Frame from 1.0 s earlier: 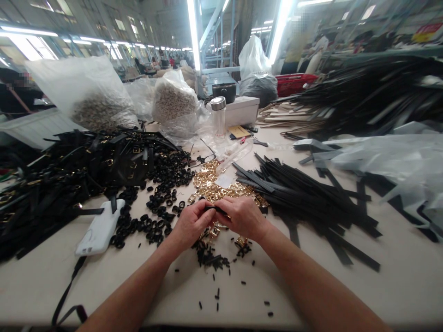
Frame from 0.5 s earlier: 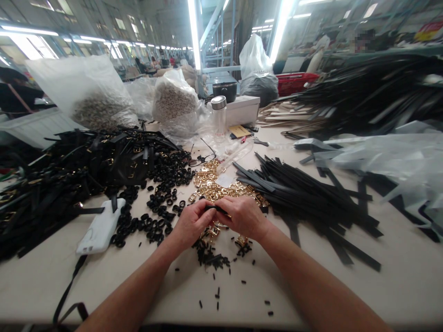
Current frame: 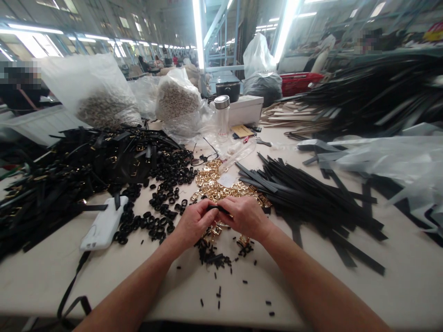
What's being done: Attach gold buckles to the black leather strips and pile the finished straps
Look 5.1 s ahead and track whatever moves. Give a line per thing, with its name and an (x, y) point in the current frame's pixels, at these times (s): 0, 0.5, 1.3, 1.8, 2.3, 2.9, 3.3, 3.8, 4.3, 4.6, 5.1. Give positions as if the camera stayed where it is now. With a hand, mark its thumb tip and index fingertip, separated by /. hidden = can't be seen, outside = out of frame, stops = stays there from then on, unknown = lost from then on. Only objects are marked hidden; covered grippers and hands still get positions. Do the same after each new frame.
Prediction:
left hand: (217, 210)/(220, 213) (217, 210)/(220, 213) (216, 212)/(220, 213) (216, 212)/(220, 214) (217, 213)/(220, 215) (216, 214)/(220, 214) (216, 214)/(220, 215) (216, 212)/(220, 216) (215, 205)/(214, 209) stops
right hand: (217, 211)/(220, 209) (218, 211)/(222, 211) (217, 212)/(221, 211) (217, 211)/(221, 211) (217, 212)/(220, 211) (217, 212)/(221, 211) (217, 213)/(220, 211) (217, 212)/(222, 212) (216, 209)/(214, 202) (216, 209)/(214, 202) (216, 208)/(215, 197)

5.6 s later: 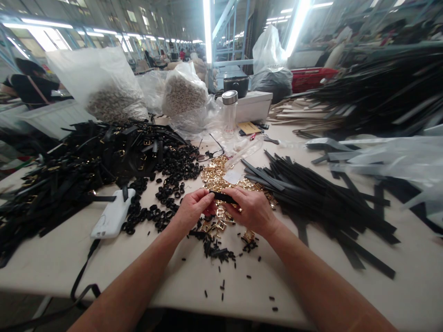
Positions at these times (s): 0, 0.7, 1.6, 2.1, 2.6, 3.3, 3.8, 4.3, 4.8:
left hand: (217, 194)/(214, 203) (222, 199)/(219, 207) (220, 204)/(225, 198) (219, 204)/(223, 201) (219, 204)/(223, 201) (220, 206)/(223, 195) (221, 211)/(225, 198) (222, 214)/(227, 201) (222, 214)/(227, 201)
right hand: (223, 202)/(222, 192) (223, 202)/(222, 196) (224, 203)/(225, 199) (224, 204)/(227, 202) (224, 203)/(229, 204) (227, 200)/(228, 201) (225, 202)/(225, 201) stops

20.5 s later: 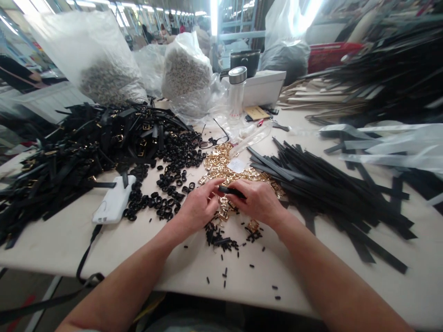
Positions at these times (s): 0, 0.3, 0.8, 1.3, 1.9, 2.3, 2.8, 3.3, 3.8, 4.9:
black leather strap: (232, 192) (234, 193) (234, 189) (236, 191) (233, 189) (243, 178) (242, 178) (240, 180) (233, 185) (237, 197)
left hand: (217, 197)/(226, 181) (224, 193)/(227, 189) (219, 186)/(220, 186) (224, 193)/(227, 192) (223, 188)/(225, 183) (207, 179)/(208, 180) (219, 219)/(222, 220) (220, 179)/(221, 176) (224, 170)/(226, 166) (224, 184)/(228, 185)
right hand: (228, 194)/(229, 191) (227, 194)/(229, 191) (227, 193)/(228, 184) (228, 193)/(226, 188) (231, 190)/(230, 189) (244, 179)/(242, 181) (245, 179)/(244, 181) (243, 181)/(241, 183) (236, 184)/(235, 189) (235, 193)/(230, 193)

